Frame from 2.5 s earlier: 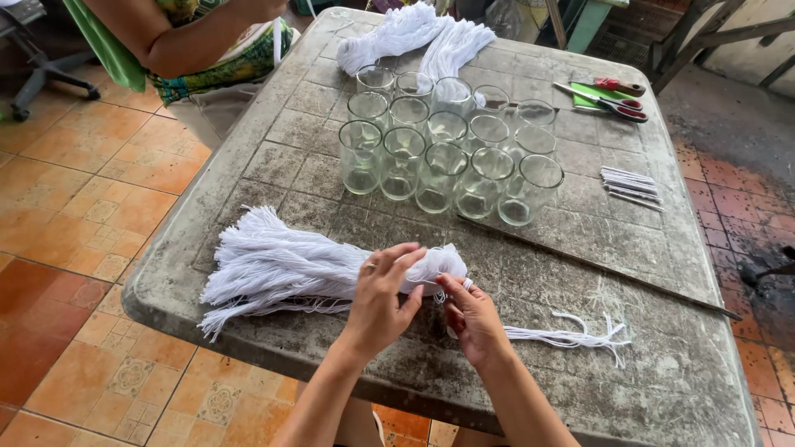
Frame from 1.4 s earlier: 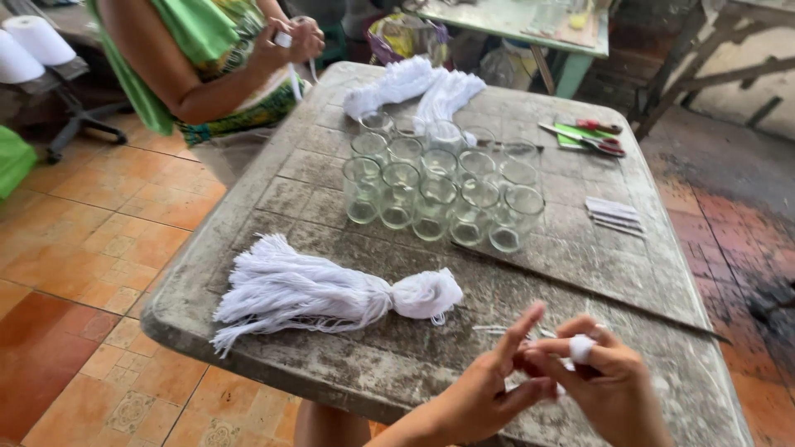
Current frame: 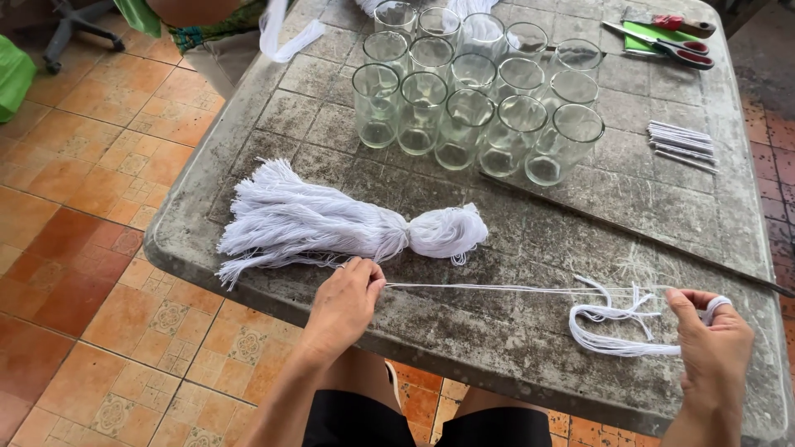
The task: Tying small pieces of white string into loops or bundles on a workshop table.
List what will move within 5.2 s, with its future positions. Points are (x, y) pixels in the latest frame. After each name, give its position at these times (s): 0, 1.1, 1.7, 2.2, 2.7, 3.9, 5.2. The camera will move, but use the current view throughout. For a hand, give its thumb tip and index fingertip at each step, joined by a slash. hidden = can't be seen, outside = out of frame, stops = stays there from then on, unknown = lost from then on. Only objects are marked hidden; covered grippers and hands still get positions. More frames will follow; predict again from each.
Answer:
small bunch of looped white strings: (621, 346) (620, 352) (622, 350) (622, 350) (626, 353) (647, 318) (516, 292)
single white string: (515, 288) (515, 296) (516, 295) (517, 294) (522, 296) (498, 244) (416, 315)
left hand: (382, 281)/(378, 284) (396, 287)/(391, 287) (396, 305)/(398, 306) (410, 316)/(397, 300) (408, 308)/(398, 306) (411, 257)/(404, 250) (448, 280)/(457, 274)
right hand: (670, 291)/(679, 298) (659, 294)/(667, 300) (666, 293)/(674, 299) (670, 294)/(678, 302) (677, 298)/(686, 306) (592, 254)/(597, 261) (460, 305)/(451, 302)

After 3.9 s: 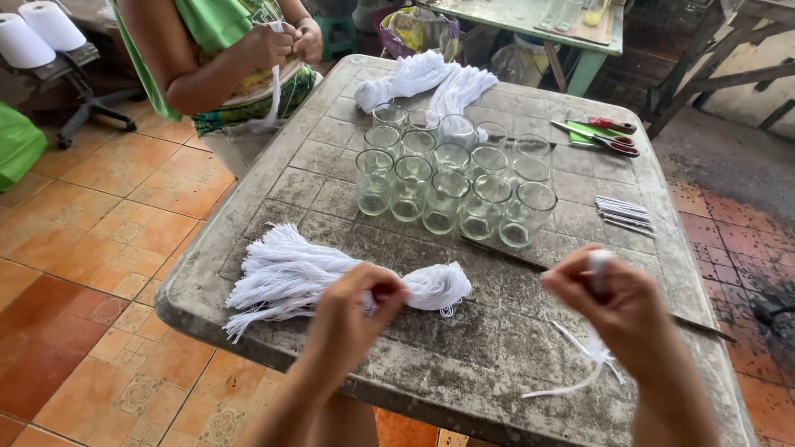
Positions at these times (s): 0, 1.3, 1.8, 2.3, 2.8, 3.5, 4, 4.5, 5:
small bunch of looped white strings: (599, 341) (493, 318) (488, 373) (489, 375) (487, 376) (487, 379) (487, 375) stops
single white string: (478, 286) (414, 345) (429, 345) (457, 344) (468, 312) (449, 374) (451, 367) (450, 368) (447, 377)
left hand: (408, 299)/(402, 292) (439, 315)/(447, 311) (465, 324)/(466, 333) (462, 311)/(461, 310) (463, 316)/(470, 308) (448, 309)/(436, 298) (441, 300)/(435, 290) (445, 308)/(440, 295) (445, 311)/(440, 299)
right hand: (552, 291)/(556, 298) (450, 333)/(443, 329) (476, 313)/(475, 309) (467, 319)/(466, 317) (478, 316)/(468, 319) (471, 325)/(466, 329) (464, 336)/(466, 343) (473, 331)/(471, 335) (469, 336)/(459, 336)

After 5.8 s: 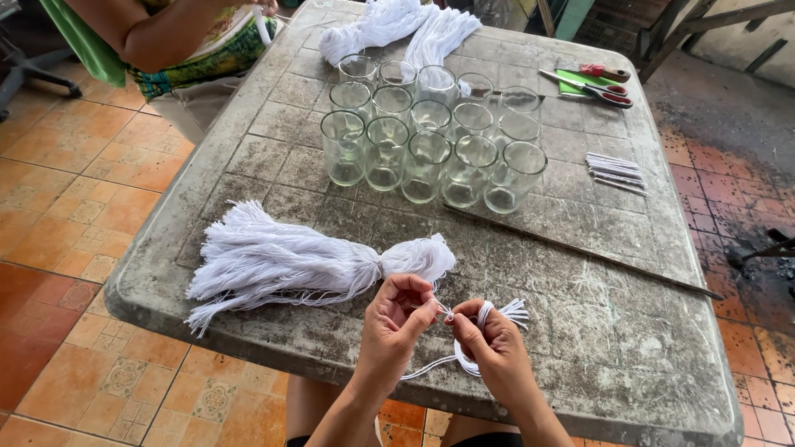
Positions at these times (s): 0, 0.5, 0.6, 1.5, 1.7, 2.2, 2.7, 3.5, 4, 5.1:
single white string: (435, 363) (433, 364) (433, 364) (436, 357) (433, 399) (465, 378) (455, 380) (457, 352) (456, 338) (457, 352)
left hand: (435, 304)/(429, 291) (425, 300)/(423, 293) (422, 300)/(420, 292) (446, 296)/(444, 291) (433, 298)/(420, 288) (443, 308)/(428, 299) (471, 301)/(469, 294) (470, 318)/(466, 322) (461, 316)/(459, 319) (461, 329)/(457, 322)
right hand: (457, 318)/(449, 327) (448, 325)/(439, 317) (449, 326)/(440, 320) (455, 323)/(448, 313) (471, 319)/(458, 334) (472, 317)/(465, 336) (467, 310)/(460, 310) (477, 319)/(478, 274) (475, 322)/(491, 276) (479, 308)/(472, 308)

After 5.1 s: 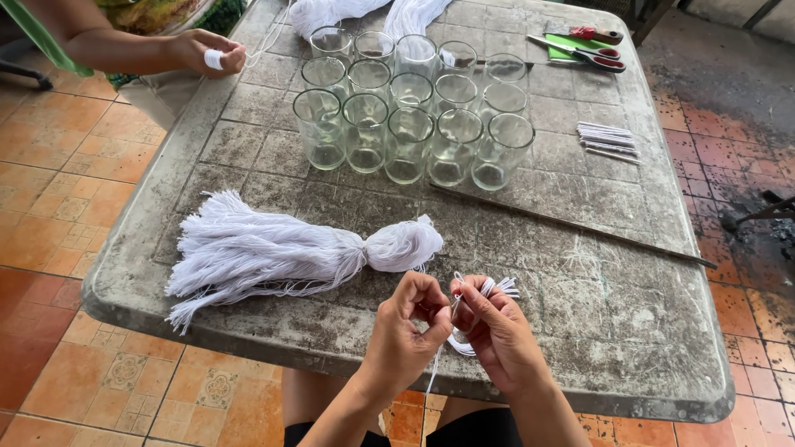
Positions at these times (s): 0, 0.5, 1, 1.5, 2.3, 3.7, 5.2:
small bunch of looped white strings: (465, 340) (466, 341) (467, 342) (464, 341) (464, 334) (437, 316) (356, 285)
single white string: (445, 335) (444, 346) (443, 339) (446, 342) (419, 330) (370, 324) (294, 221)
left hand: (447, 313)/(442, 306) (462, 310)/(456, 300) (453, 316)/(452, 314) (446, 317)/(444, 313) (425, 303)/(441, 282) (377, 264)/(388, 281) (263, 223)/(264, 197)
right hand: (466, 290)/(459, 290) (470, 289)/(470, 292) (469, 290)/(463, 290) (471, 288)/(469, 291) (465, 290)/(469, 273) (443, 233)/(439, 239) (373, 185)/(310, 143)

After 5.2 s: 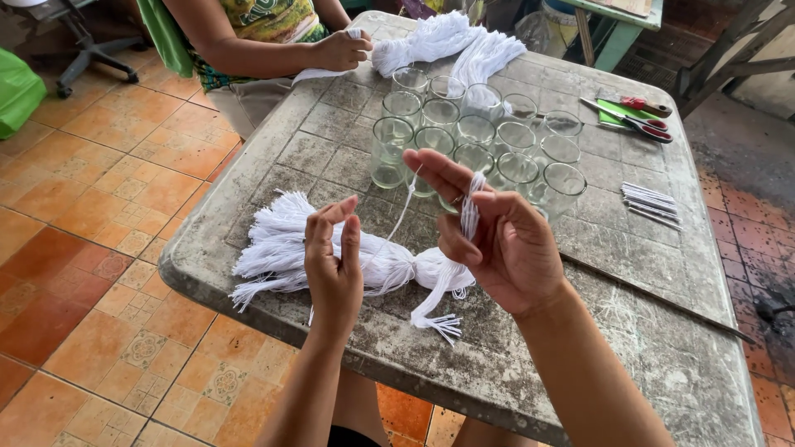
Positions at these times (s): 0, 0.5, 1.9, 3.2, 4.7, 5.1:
small bunch of looped white strings: (441, 283) (442, 286) (478, 315) (482, 337) (492, 345) (517, 325)
single white string: (399, 221) (409, 204) (457, 256) (462, 310) (477, 289) (504, 316)
left hand: (350, 222)/(354, 200) (398, 207)/(403, 208) (443, 266)/(450, 266) (458, 290)/(457, 298) (455, 290)/(464, 312) (478, 331)/(469, 356)
right hand: (476, 201)/(420, 160) (473, 207)/(417, 171) (474, 256)/(478, 235) (506, 283)/(481, 279) (528, 292)/(522, 295) (586, 276)/(576, 267)

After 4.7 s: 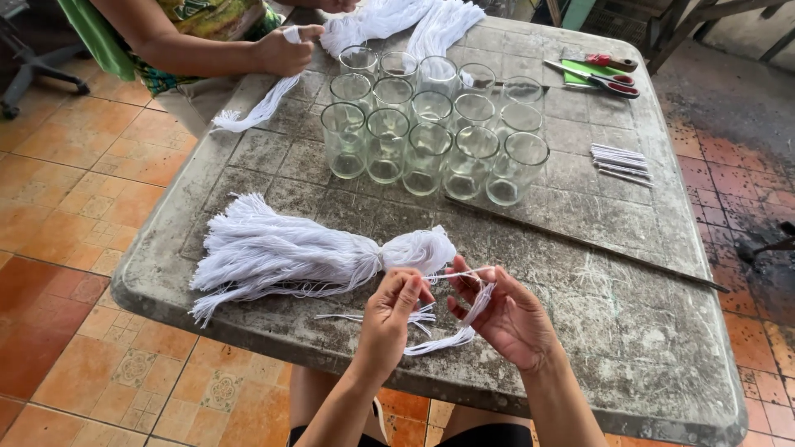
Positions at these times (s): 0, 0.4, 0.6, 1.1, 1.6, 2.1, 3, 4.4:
small bunch of looped white strings: (462, 333) (484, 310) (512, 300) (540, 308) (527, 303) (531, 304) (540, 313) (585, 330)
single white string: (441, 277) (472, 302) (464, 308) hidden hidden hidden hidden hidden
single white string: hidden hidden hidden hidden hidden (412, 263) (427, 266) (476, 306)
left hand: (417, 282)/(430, 302) (449, 319)/(443, 345) (410, 328)/(410, 353) (405, 274)/(398, 271) (403, 261)/(396, 265) (400, 258)/(397, 266) (399, 277)/(398, 240) (378, 308)/(381, 282)
right hand: (494, 274)/(488, 277) (548, 252)/(538, 243) (637, 239)/(639, 218) (463, 242)/(449, 248) (434, 260)/(428, 257) (423, 266)/(417, 256) (434, 269)/(439, 272) (607, 285)/(622, 286)

